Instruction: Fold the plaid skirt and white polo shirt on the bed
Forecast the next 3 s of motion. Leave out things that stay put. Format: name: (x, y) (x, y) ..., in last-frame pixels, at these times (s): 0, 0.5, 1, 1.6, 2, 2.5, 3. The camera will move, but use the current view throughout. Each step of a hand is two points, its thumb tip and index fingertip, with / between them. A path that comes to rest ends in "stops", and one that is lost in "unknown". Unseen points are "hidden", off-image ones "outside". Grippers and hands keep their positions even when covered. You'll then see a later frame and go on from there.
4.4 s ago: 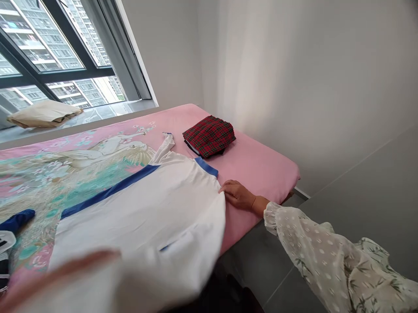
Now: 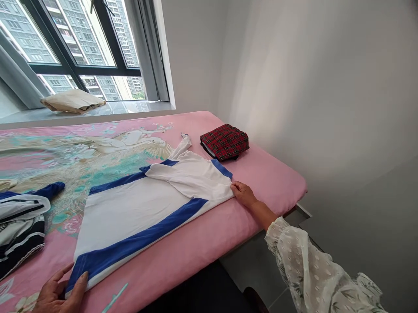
white shirt with blue trim: (160, 204) (168, 198) (176, 192) (173, 189) (164, 192) (162, 197) (157, 201)
right hand: (232, 186)/(231, 188) (234, 192)/(232, 187) (236, 193)/(232, 183) (234, 186)/(234, 183) (231, 186)/(233, 188) (191, 199)/(186, 199) (189, 199)/(188, 197)

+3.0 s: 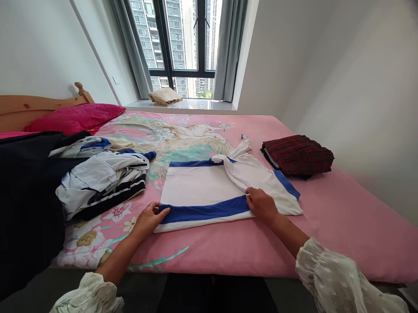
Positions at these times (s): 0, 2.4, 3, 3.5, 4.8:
white shirt with blue trim: (221, 187) (226, 180) (224, 181) (223, 181) (226, 183)
right hand: (248, 197)/(246, 194) (270, 209)/(263, 199) (260, 210)/(252, 201) stops

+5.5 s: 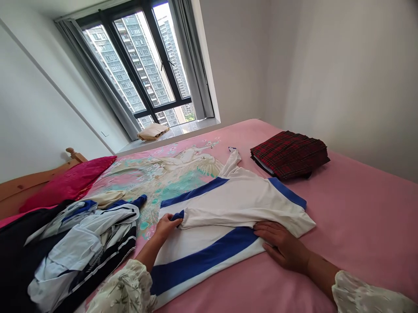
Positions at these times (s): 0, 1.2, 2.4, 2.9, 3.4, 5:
white shirt with blue trim: (221, 217) (214, 235) (218, 229) (217, 230) (217, 232) hidden
left hand: (181, 218)/(176, 219) outside (175, 278)/(177, 272) unknown
right hand: (266, 244)/(254, 234) (226, 308)/(222, 301) (233, 307)/(228, 303) (234, 304)/(231, 304) (233, 304)/(228, 302) (246, 248)/(238, 228)

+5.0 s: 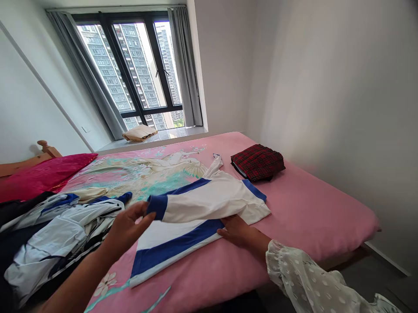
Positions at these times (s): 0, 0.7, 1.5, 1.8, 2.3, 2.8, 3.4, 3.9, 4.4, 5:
right hand: (220, 231)/(215, 216) (219, 234)/(219, 217) (219, 234)/(216, 216) (220, 237)/(218, 219) (222, 237)/(218, 219) (220, 237)/(218, 217) (231, 237)/(224, 227) (249, 212)/(247, 218) (216, 209)/(211, 208) (207, 208)/(205, 208)

